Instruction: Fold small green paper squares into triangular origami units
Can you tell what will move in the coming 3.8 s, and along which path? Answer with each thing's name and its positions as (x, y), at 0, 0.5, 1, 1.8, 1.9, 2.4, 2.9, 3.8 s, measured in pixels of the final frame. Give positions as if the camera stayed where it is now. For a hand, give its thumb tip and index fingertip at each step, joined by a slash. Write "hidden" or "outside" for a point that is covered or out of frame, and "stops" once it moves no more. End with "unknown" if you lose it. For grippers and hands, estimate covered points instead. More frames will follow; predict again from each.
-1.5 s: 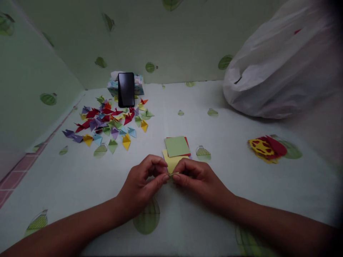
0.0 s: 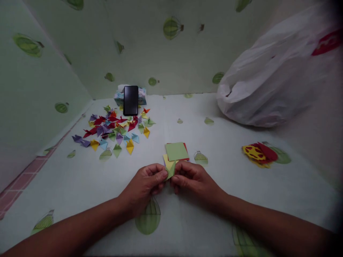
small folded green origami paper: (170, 171) (172, 171) (170, 172) (172, 176) (171, 180) (169, 180) (171, 174) (172, 177)
left hand: (171, 171)/(166, 179) (172, 176)/(169, 177) (173, 181)/(167, 186) (170, 179)/(169, 177) (169, 178)/(168, 178) (167, 174)/(165, 172) (168, 176)/(168, 174) (168, 175)/(171, 179)

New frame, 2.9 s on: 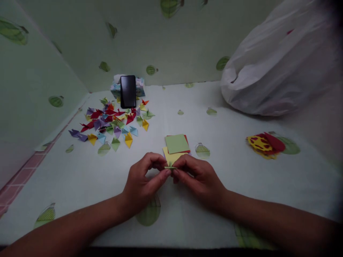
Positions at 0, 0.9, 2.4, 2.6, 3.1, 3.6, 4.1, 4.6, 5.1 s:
right hand: (174, 172)/(174, 176) (174, 168)/(174, 176) (174, 167)/(175, 164) (170, 172)/(177, 177) (173, 167)/(176, 171) (171, 171)/(175, 173) (172, 168)/(178, 174) (171, 170)/(179, 175) (171, 168)/(174, 176)

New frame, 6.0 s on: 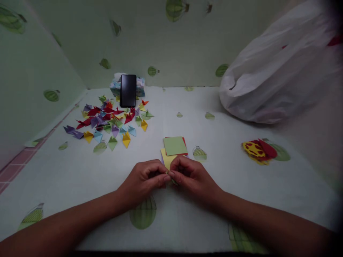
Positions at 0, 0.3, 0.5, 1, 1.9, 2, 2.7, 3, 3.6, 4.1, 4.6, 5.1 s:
small folded green origami paper: (171, 178) (169, 174) (164, 178) (168, 173) (168, 182) (167, 182) (166, 179) (166, 176) (166, 166) (163, 164) (159, 162) (160, 141)
left hand: (170, 177)/(168, 184) (167, 172)/(164, 177) (164, 167)/(163, 173) (167, 169)/(167, 175) (168, 176)/(166, 182) (168, 175)/(165, 181) (167, 171)/(165, 178) (168, 169)/(165, 174) (166, 162)/(161, 168) (159, 154)/(153, 157) (162, 158)/(156, 162) (160, 135)/(155, 141)
right hand: (169, 174)/(175, 178) (168, 176)/(176, 181) (167, 180)/(176, 186) (169, 173)/(175, 178) (167, 180)/(174, 186) (168, 179)/(175, 186) (167, 179)/(176, 187) (168, 175)/(174, 183) (170, 165)/(173, 176) (178, 154)/(178, 161) (160, 162)/(165, 168) (160, 143)/(165, 149)

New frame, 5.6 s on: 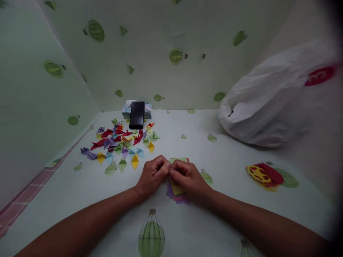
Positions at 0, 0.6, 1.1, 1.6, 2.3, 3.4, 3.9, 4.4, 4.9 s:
left hand: (170, 162)/(166, 172) (171, 162)/(168, 171) (172, 163)/(171, 166) (174, 164)/(170, 166) (174, 167)/(170, 168) (171, 168)/(169, 173) stops
right hand: (169, 171)/(175, 179) (174, 162)/(175, 169) (173, 166)/(178, 171) (174, 166)/(177, 169) (174, 166)/(175, 166) (175, 169)/(173, 170) (174, 169)/(173, 170) (175, 169)/(174, 168) (175, 169)/(175, 168)

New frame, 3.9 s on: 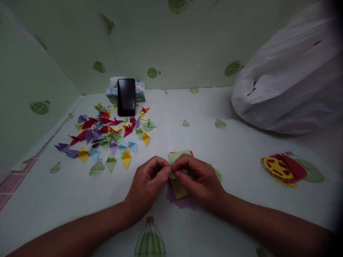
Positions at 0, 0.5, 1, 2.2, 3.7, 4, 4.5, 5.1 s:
small folded green origami paper: (173, 174) (173, 174) (174, 171) (173, 171) (176, 170) (175, 169) (173, 161) (173, 161)
left hand: (171, 168)/(169, 173) (169, 168)/(168, 174) (170, 170)/(170, 175) (170, 166)/(170, 170) (173, 168)/(172, 173) (172, 168)/(171, 173) (170, 164)/(167, 161) (166, 162)/(170, 165)
right hand: (176, 171)/(175, 174) (177, 172)/(176, 172) (177, 172)/(177, 171) (172, 169)/(174, 172) (176, 164)/(179, 170) (177, 165)/(179, 172) (176, 163)/(178, 170) (177, 164)/(174, 166)

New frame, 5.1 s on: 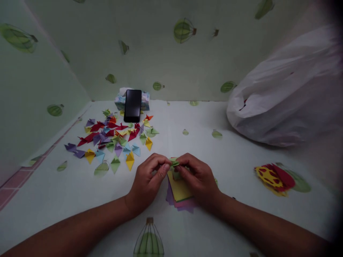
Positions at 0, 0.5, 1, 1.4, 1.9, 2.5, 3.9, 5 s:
small folded green origami paper: (174, 164) (174, 168) (174, 168) (172, 166) (172, 165) (173, 166) (173, 169) (169, 171)

